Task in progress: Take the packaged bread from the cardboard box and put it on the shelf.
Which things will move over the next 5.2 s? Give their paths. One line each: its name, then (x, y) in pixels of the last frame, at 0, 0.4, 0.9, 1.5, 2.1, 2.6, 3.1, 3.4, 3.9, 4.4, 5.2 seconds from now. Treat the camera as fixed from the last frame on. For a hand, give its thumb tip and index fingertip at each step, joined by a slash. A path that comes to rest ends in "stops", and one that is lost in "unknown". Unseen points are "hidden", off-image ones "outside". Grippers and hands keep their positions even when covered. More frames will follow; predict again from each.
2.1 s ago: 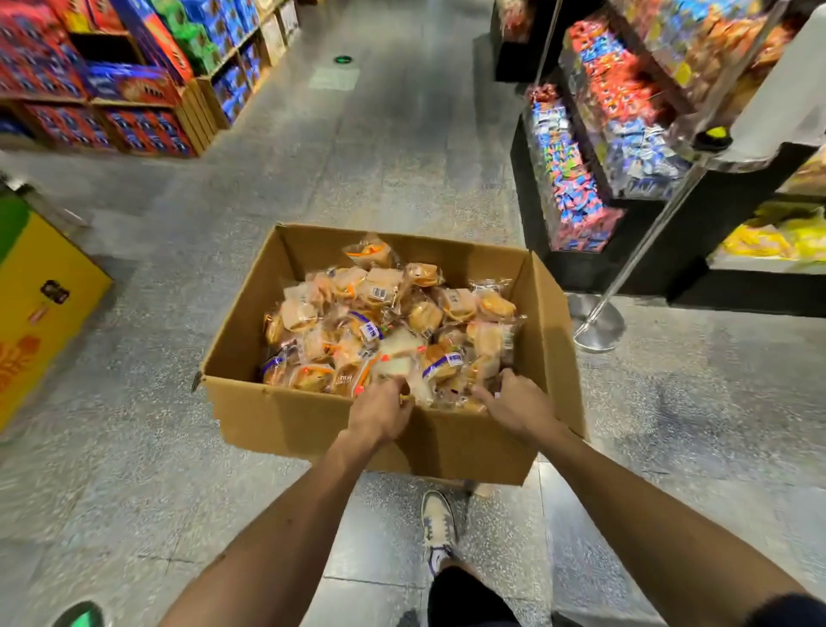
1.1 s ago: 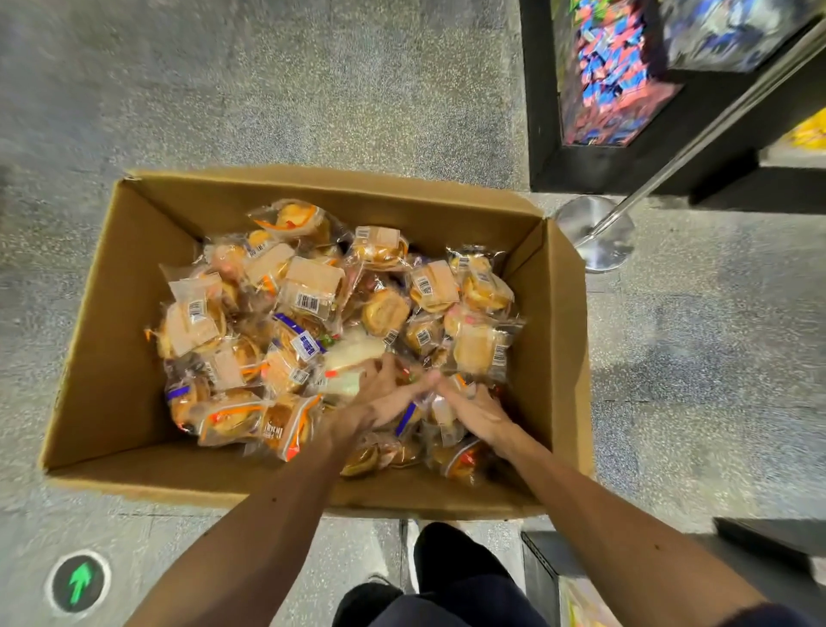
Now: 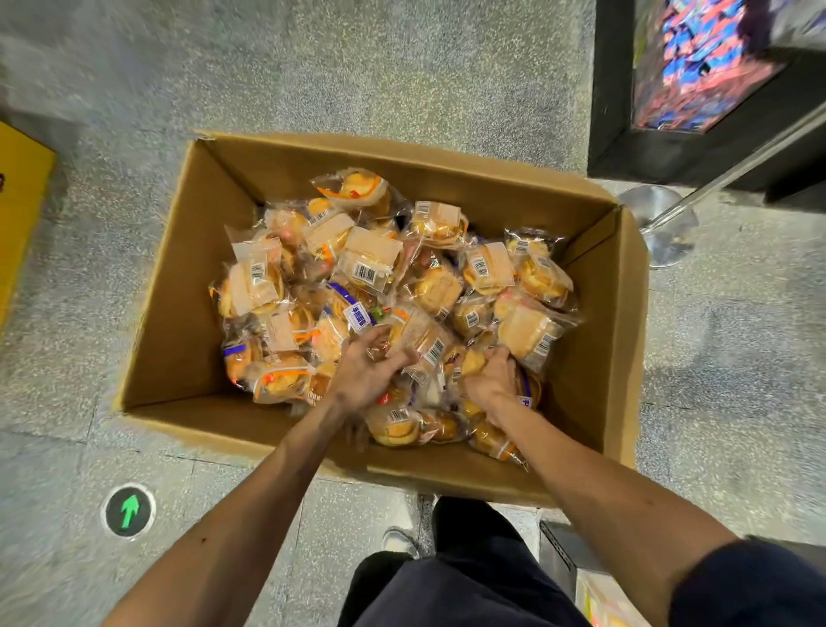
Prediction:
purple-striped bread packet: (480, 368) (464, 359) outside hidden hidden hidden hidden outside hidden hidden hidden
purple-striped bread packet: (391, 388) (374, 389) (417, 580) hidden hidden hidden hidden hidden hidden hidden hidden
orange-striped bread packet: (419, 339) (403, 329) (462, 494) hidden hidden hidden hidden hidden hidden hidden hidden
left hand: (416, 356)/(394, 329) (393, 343)/(377, 315) (435, 547)/(470, 461) unknown
right hand: (463, 387)/(489, 354) (469, 378)/(483, 340) outside unknown

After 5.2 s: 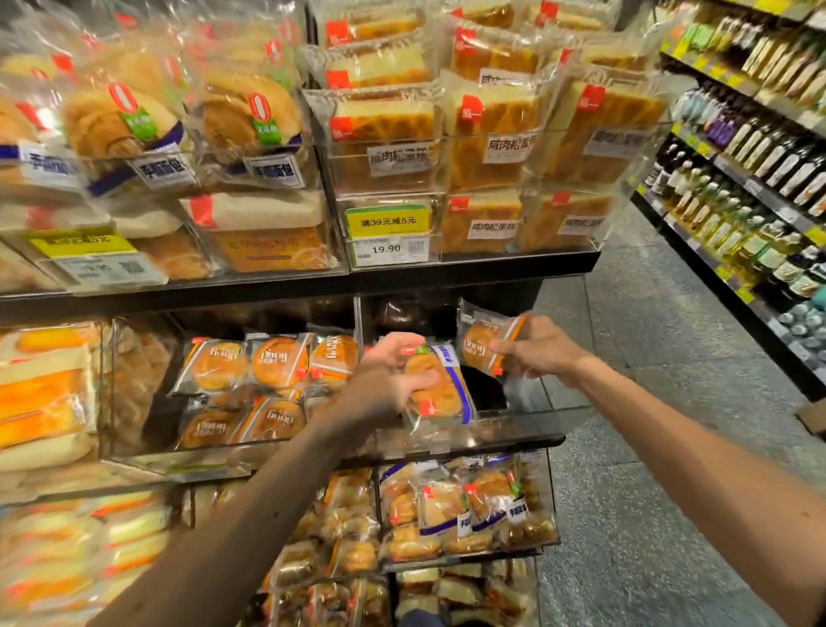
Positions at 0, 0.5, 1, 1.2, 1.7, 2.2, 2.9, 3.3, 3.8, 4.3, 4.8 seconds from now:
purple-striped bread packet: (435, 385) (469, 347) (484, 366) (469, 358) (468, 359) (466, 360) (466, 360) (466, 360) (466, 360) hidden hidden
orange-striped bread packet: (488, 343) (539, 319) (545, 327) (549, 329) (528, 341) (339, 500) (200, 395) (199, 416) (193, 423) hidden hidden
left hand: (434, 382)/(429, 349) (491, 346)/(457, 331) (487, 369)/(452, 347) (472, 372)/(444, 349) (463, 304)/(483, 335) (346, 498)/(355, 463) (197, 433)/(197, 360) (176, 440)/(209, 378) (172, 425)/(192, 407) outside unknown
right hand: (485, 343)/(500, 337) (541, 320)/(569, 305) (547, 324)/(569, 322) (553, 329)/(571, 326) (542, 335)/(542, 333) (372, 469)/(352, 441) (197, 408)/(238, 396) (216, 424)/(221, 428) (213, 414)/(219, 414) outside unknown

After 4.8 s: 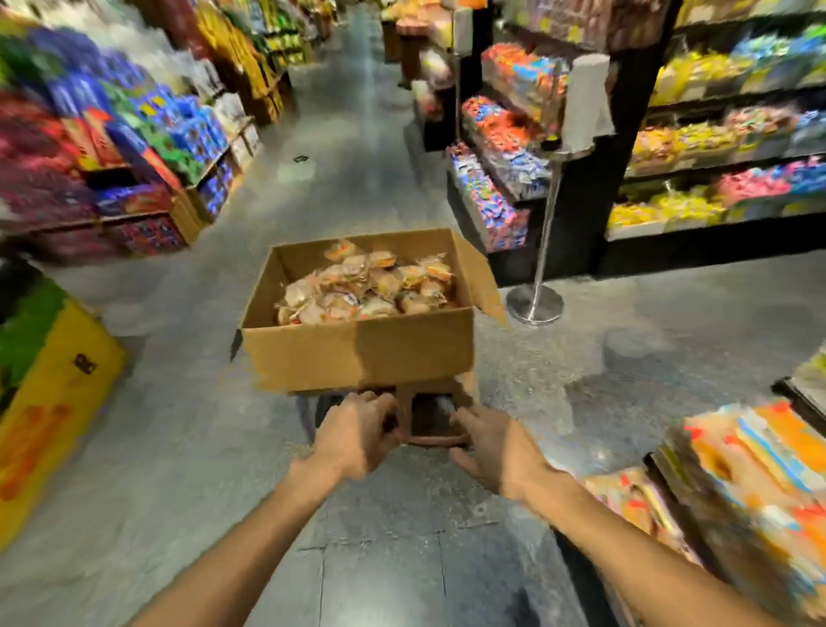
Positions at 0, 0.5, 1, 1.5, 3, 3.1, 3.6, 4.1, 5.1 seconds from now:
orange-striped bread packet: hidden (351, 267) (351, 267) (344, 273) (373, 228) (385, 231) (488, 348) outside hidden
orange-striped bread packet: hidden hidden hidden hidden (349, 210) (362, 211) (488, 312) outside hidden
orange-striped bread packet: hidden hidden hidden hidden (334, 197) (348, 197) (486, 272) outside hidden
orange-striped bread packet: hidden hidden hidden hidden (326, 226) (336, 227) (446, 309) outside hidden
left hand: (400, 432)/(393, 424) (335, 330)/(327, 325) (311, 290)/(290, 284) (328, 302)/(291, 289) (313, 206)/(344, 205) (325, 208)/(359, 202) (451, 300)/(494, 273) outside unknown
right hand: (450, 446)/(448, 417) (363, 334)/(370, 323) (338, 244)/(365, 266) (332, 265)/(344, 271) (360, 208)/(369, 231) (369, 209)/(383, 232) (461, 318)/(491, 322) unknown

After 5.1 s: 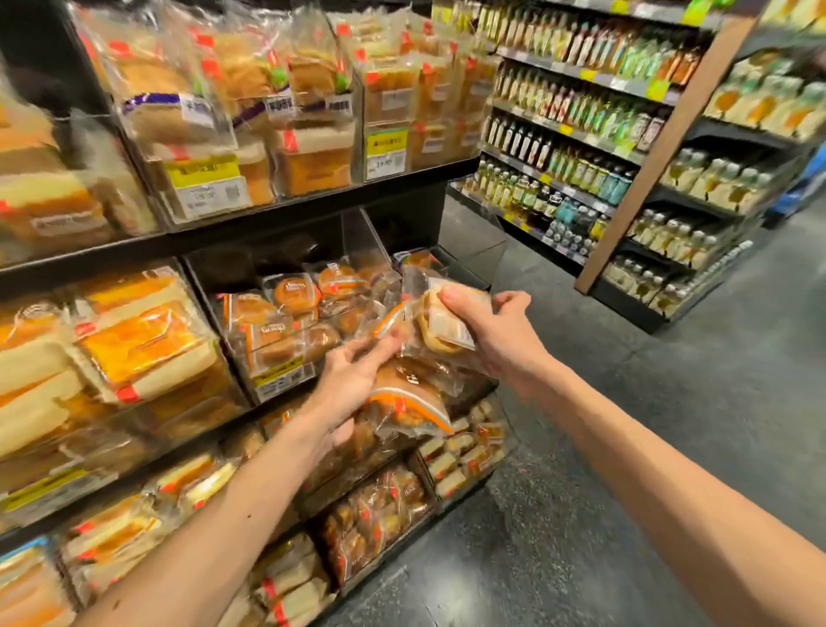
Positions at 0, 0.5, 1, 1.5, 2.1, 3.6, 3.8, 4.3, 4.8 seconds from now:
orange-striped bread packet: (445, 319) (477, 226) (460, 234) (418, 250) (280, 271) (246, 281) stops
orange-striped bread packet: (400, 330) (446, 258) (418, 249) (371, 251) (248, 317) (308, 273) (299, 273) (290, 275) (296, 264)
orange-striped bread packet: hidden hidden hidden hidden hidden (265, 272) (267, 265) (264, 271) (297, 259)
orange-striped bread packet: (407, 398) (439, 308) (419, 293) (370, 293) (246, 377) (292, 326) (289, 321) (281, 329) (315, 308)
left hand: (411, 324)/(384, 338) (440, 258)/(434, 269) (413, 240)/(401, 267) (359, 253)/(362, 264) (214, 317)/(197, 348) (291, 288)/(283, 285) (282, 284)/(279, 276) (265, 295)/(265, 283) (313, 285)/(311, 267)
right hand: (445, 290)/(485, 298) (470, 244)/(471, 224) (457, 221)/(455, 231) (416, 238)/(411, 224) (288, 266)/(305, 263) (316, 292)/(310, 255) (304, 289)/(298, 254) (292, 285)/(289, 249) (305, 271)/(294, 265)

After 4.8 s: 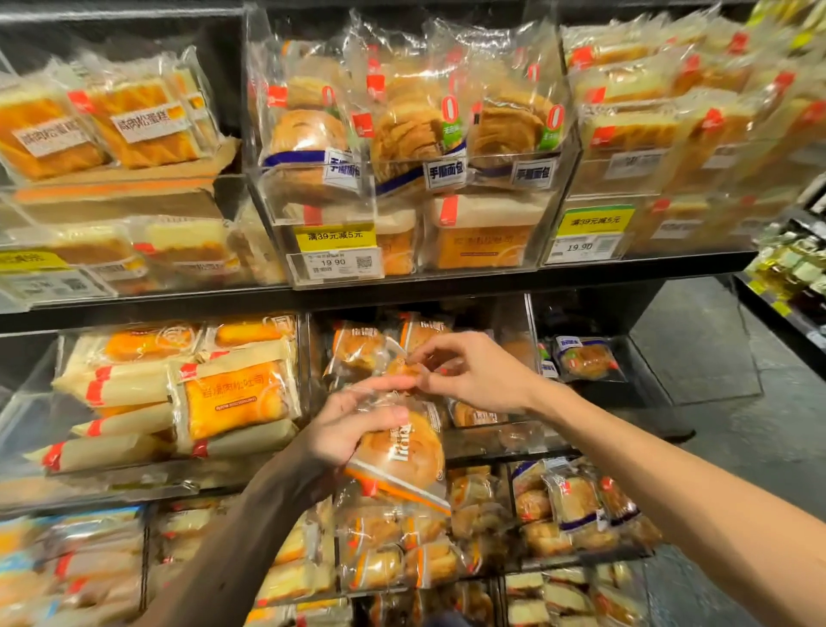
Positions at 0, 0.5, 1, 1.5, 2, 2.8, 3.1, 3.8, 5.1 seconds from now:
orange-striped bread packet: (403, 372) (447, 373) (477, 337) (466, 332) (477, 335) stops
orange-striped bread packet: (399, 452) (418, 463) (390, 462) (354, 433) (364, 359) (362, 404) (363, 408) hidden hidden
left hand: (407, 421)/(418, 385) (440, 438)/(439, 358) (399, 435)/(402, 372) (345, 400)/(344, 372) (338, 338)/(333, 323) (348, 402)/(340, 366) (344, 408)/(350, 389) outside unknown
right hand: (415, 378)/(408, 360) (443, 396)/(446, 345) (461, 358)/(462, 321) (464, 347)/(473, 307) (374, 372)/(398, 360) (373, 401)/(387, 387) (383, 394)/(392, 381) outside unknown

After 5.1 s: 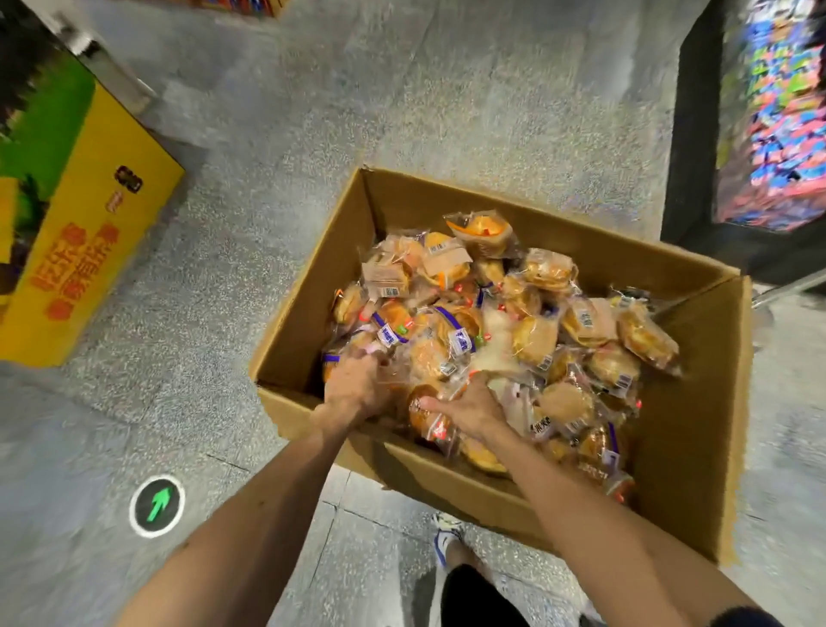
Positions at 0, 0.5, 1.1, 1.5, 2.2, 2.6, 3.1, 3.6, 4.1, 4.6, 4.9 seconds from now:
purple-striped bread packet: (456, 328) (456, 328) (456, 328) (454, 325) (480, 324) (549, 532) hidden hidden hidden hidden hidden
brown bun packet with orange stripe: (432, 414) (434, 401) (494, 346) (535, 341) (548, 388) outside hidden hidden hidden hidden hidden
left hand: (391, 387)/(382, 358) (392, 399)/(378, 359) (447, 350)/(453, 360) (464, 305)/(451, 329) (495, 349)/(470, 300) (537, 599)/(540, 455) unknown
right hand: (417, 399)/(478, 373) (436, 393)/(455, 383) (505, 335)/(485, 346) (540, 341)/(526, 343) (551, 395)/(564, 398) outside unknown

